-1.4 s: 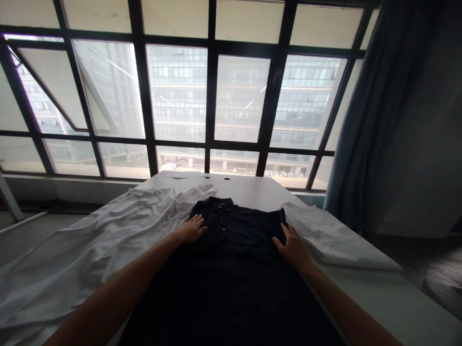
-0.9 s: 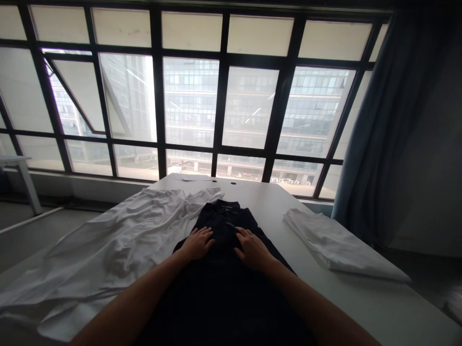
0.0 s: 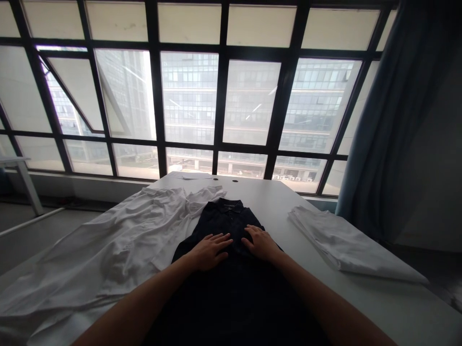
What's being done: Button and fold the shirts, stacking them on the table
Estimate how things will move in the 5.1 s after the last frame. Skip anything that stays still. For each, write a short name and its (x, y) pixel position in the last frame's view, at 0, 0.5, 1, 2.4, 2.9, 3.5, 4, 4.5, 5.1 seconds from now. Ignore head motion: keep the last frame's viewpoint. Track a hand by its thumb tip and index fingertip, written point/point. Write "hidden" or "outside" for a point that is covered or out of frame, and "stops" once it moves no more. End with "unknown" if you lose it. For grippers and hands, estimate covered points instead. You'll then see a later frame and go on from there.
dark navy shirt: (227, 267) (230, 262) (230, 262) (230, 262) (236, 293) (242, 308) (265, 313) (267, 320) (259, 304)
left hand: (228, 255)/(234, 240) (216, 243)/(222, 237) (218, 222)/(218, 216) (201, 241)/(200, 230) (188, 254)/(182, 241) (173, 302)/(162, 295) outside/(220, 344) outside (228, 285)/(231, 264)
right hand: (243, 239)/(245, 230) (252, 240)/(252, 228) (245, 223)/(247, 214) (257, 234)/(260, 224) (284, 248)/(281, 245) (305, 281)/(288, 254) (303, 284)/(285, 271) (301, 284)/(284, 274) (291, 275)/(282, 269)

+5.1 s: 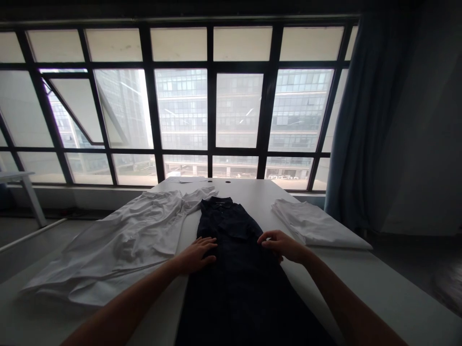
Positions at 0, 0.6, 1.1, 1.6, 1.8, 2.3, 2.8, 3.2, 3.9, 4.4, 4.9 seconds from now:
dark navy shirt: (237, 267) (224, 267) (223, 274) (223, 265) (225, 254) (226, 247) (224, 248) (223, 252) (223, 256) (225, 262) (227, 262)
left hand: (215, 258)/(218, 245) (217, 264)/(220, 247) (217, 268)/(220, 248) (215, 251)/(220, 240) (215, 239)/(219, 231) (215, 235)/(218, 228) (224, 279)/(224, 275) (217, 282)/(218, 283) (222, 319)/(220, 321) (220, 278)/(224, 250) (222, 296)/(224, 259)
right hand: (259, 244)/(257, 244) (229, 260)/(221, 256) (226, 266)/(225, 264) (228, 260)/(227, 241) (229, 244)/(227, 233) (235, 235)/(237, 237) (237, 284)/(241, 271) (240, 272)/(242, 271) (240, 303)/(243, 299) (237, 288)/(240, 289) (239, 287)/(230, 254)

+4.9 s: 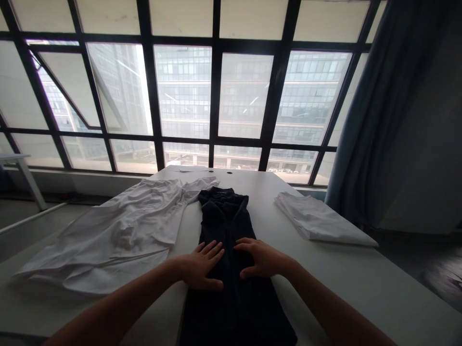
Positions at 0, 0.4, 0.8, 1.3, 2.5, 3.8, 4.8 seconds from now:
dark navy shirt: (230, 257) (229, 257) (227, 252) (227, 252) (227, 252) (230, 239) (229, 237)
left hand: (223, 290)/(225, 251) (221, 267)/(227, 245) (226, 269)/(226, 243) (227, 306)/(229, 262) (212, 215)/(212, 213) (243, 211)/(241, 213) (241, 204)/(240, 199)
right hand: (240, 281)/(232, 247) (241, 284)/(235, 264) (233, 260)/(230, 241) (237, 296)/(231, 263) (214, 274)/(209, 251) (215, 276)/(210, 251) (216, 279)/(208, 248)

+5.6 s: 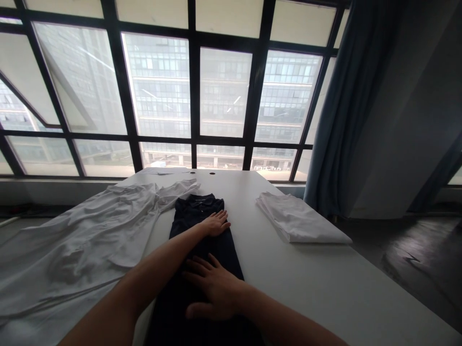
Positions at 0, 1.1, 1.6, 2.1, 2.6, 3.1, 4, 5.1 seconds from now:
dark navy shirt: (201, 257) (199, 274) (189, 302) (200, 275) stops
left hand: (229, 225)/(230, 216) (162, 326)/(194, 302) (166, 328)/(179, 324) (180, 243)/(171, 251) (173, 242)/(171, 233) (183, 250)/(182, 234) (192, 297)/(201, 264) (170, 241)/(171, 231)
right hand: (181, 320)/(179, 274) (234, 303)/(216, 293) (223, 279)/(230, 285) (219, 243)/(225, 246) (228, 241)/(230, 225) (195, 273)/(199, 249) (199, 287)/(206, 259) (224, 236)/(224, 238)

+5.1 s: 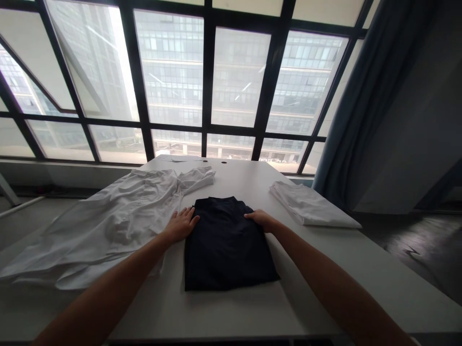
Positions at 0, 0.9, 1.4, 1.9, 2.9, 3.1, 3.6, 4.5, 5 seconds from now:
dark navy shirt: (227, 243) (294, 196) (316, 207) stops
white button-up shirt: (119, 217) (119, 217) (119, 217) (115, 217) (130, 231) (143, 232) (162, 237) (202, 245) (221, 253)
left hand: (198, 218)/(196, 210) (200, 223)/(197, 214) (201, 223)/(198, 215) (179, 214)/(174, 211) (225, 249)/(219, 252) (201, 286)/(205, 289) (199, 221)/(196, 234) (173, 249)/(169, 248) (212, 263)/(215, 263)
right hand: (244, 216)/(244, 218) (295, 165)/(297, 163) (271, 201)/(273, 197) (254, 223)/(254, 216) (225, 223)/(219, 212) (206, 218)/(202, 203) (223, 204)/(222, 206) (240, 241)/(244, 226) (274, 238)/(268, 223)

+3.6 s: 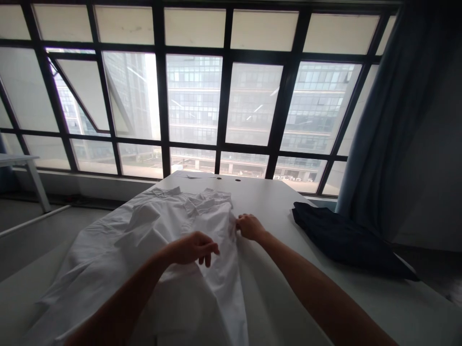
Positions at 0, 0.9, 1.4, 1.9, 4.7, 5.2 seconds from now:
white button-up shirt: (177, 259) (218, 274) (240, 286) (238, 280) (242, 270) (245, 266)
left hand: (221, 249)/(216, 263) (189, 276)/(185, 275) (233, 301)/(235, 301) (214, 250)/(211, 236) (151, 221)/(147, 220) (150, 170)/(142, 169)
right hand: (240, 227)/(239, 229) (261, 274)/(265, 254) (301, 274)/(292, 253) (288, 268)/(285, 248) (263, 234)/(268, 225) unknown

